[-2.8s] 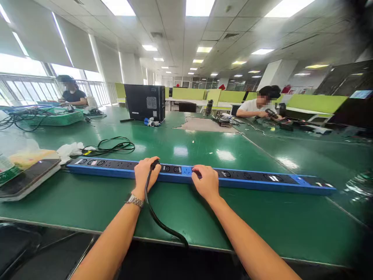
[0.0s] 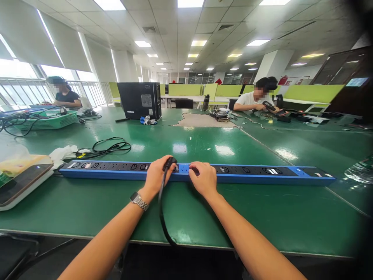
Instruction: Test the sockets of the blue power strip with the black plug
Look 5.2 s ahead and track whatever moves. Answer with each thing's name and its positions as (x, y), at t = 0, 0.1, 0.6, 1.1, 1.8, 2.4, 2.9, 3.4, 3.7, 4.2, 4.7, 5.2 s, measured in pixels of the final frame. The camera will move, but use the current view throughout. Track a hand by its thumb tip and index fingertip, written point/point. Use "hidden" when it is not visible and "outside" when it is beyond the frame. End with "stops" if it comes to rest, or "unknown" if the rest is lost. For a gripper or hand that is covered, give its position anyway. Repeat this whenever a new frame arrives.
black plug with thick black cord: (170, 162) (178, 164) (185, 167) (186, 170) (186, 171) (186, 168) (211, 158) (221, 164) (220, 163) (219, 166) (217, 169) (218, 169)
left hand: (174, 164)/(174, 160) (183, 166)/(182, 162) (185, 168)/(185, 165) (180, 173)/(184, 163) (180, 171)/(184, 165) (180, 173)/(181, 161) (186, 177)/(181, 161) (186, 177)/(181, 162) stops
right hand: (192, 170)/(189, 169) (192, 169)/(189, 169) (194, 170)/(190, 165) (181, 167)/(180, 169) (183, 169)/(181, 170) (181, 167)/(184, 165) (206, 154)/(204, 156) (218, 161)/(215, 162) (217, 162)/(214, 161) (216, 164)/(213, 163) (211, 167)/(211, 165) (211, 169)/(217, 167)

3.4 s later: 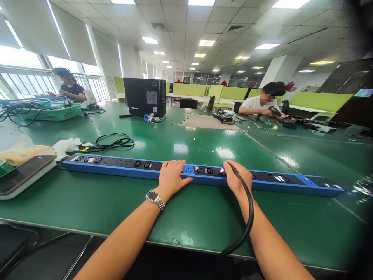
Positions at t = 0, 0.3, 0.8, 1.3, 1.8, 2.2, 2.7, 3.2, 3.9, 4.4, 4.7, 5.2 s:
black plug with thick black cord: (227, 166) (226, 166) (225, 168) (222, 171) (224, 171) (224, 171) (233, 168) (211, 176) (173, 163) (169, 160) stops
left hand: (191, 178)/(186, 162) (191, 178)/(187, 164) (191, 178)/(187, 164) (190, 178)/(187, 165) (190, 178)/(187, 164) (190, 178)/(187, 164) (190, 178)/(187, 165) (195, 180)/(193, 163) (180, 162)/(176, 154) (174, 160)/(169, 154) (176, 161)/(171, 156) (176, 162)/(171, 157)
right hand: (225, 164)/(221, 164) (224, 164)/(220, 163) (222, 167)/(219, 165) (217, 169)/(216, 167) (217, 171)/(222, 169) (218, 169)/(222, 170) (229, 165)/(229, 168) (205, 178)/(210, 173) (207, 178)/(203, 185) stops

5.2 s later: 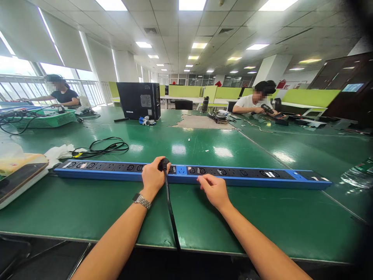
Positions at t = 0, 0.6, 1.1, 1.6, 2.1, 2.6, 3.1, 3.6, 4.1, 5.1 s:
black plug with thick black cord: (163, 164) (152, 161) (144, 162) (150, 163) stops
left hand: (168, 163)/(164, 159) (159, 158)/(158, 156) (148, 157)/(150, 159) (154, 161)/(155, 162) stops

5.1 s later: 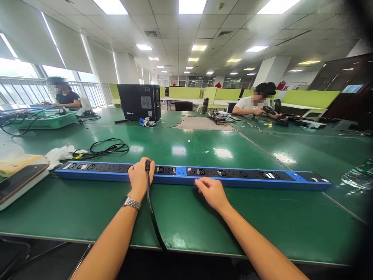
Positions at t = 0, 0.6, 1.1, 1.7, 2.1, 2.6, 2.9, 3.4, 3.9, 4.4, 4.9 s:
left hand: (153, 162)/(152, 163) (152, 162)/(151, 163) (147, 160)/(146, 162) (151, 161)/(149, 163) (156, 163)/(151, 163) (154, 172)/(152, 165) (156, 168)/(152, 166) (154, 171)/(155, 167) (157, 165)/(154, 168) (155, 165)/(154, 166) (156, 169)/(152, 166)

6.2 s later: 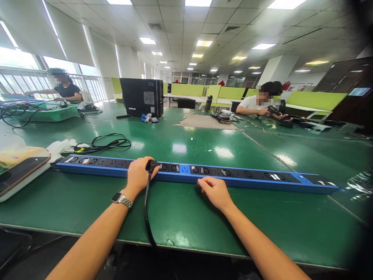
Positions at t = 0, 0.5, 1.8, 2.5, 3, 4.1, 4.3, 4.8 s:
black plug with thick black cord: (152, 166) (152, 166) (152, 166) (153, 166) (152, 166) (146, 161) (151, 165) (198, 179)
left hand: (159, 166)/(154, 162) (158, 166)/(155, 162) (158, 167)/(155, 162) (158, 167)/(155, 162) (157, 167)/(155, 162) (154, 162)/(151, 156) (160, 164)/(157, 161) (202, 189)/(199, 175)
right hand: (199, 180)/(200, 189) (199, 180)/(200, 189) (199, 180)/(201, 189) (199, 180)/(200, 188) (199, 180)/(200, 188) (198, 180)/(200, 189) (197, 180)/(197, 188) (195, 185)/(193, 172)

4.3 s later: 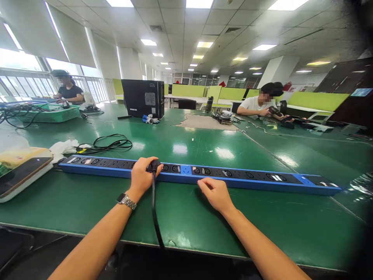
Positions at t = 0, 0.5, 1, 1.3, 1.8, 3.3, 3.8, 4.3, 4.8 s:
black plug with thick black cord: (153, 166) (200, 180) (225, 167) (222, 169) (221, 170) (193, 176) (185, 169) (187, 168) (188, 169)
left hand: (162, 165)/(158, 161) (204, 189)/(201, 175) (173, 166)/(174, 167) (173, 166)/(174, 168) (174, 167)/(175, 169) (196, 183)/(196, 172) (189, 170)/(189, 163) (190, 170)/(189, 163) (187, 172)/(191, 163)
right hand: (199, 181)/(199, 189) (197, 186)/(195, 173) (238, 167)/(229, 163) (228, 169)/(223, 165) (225, 171)/(222, 166) (197, 182)/(195, 173) (202, 179)/(199, 181) stops

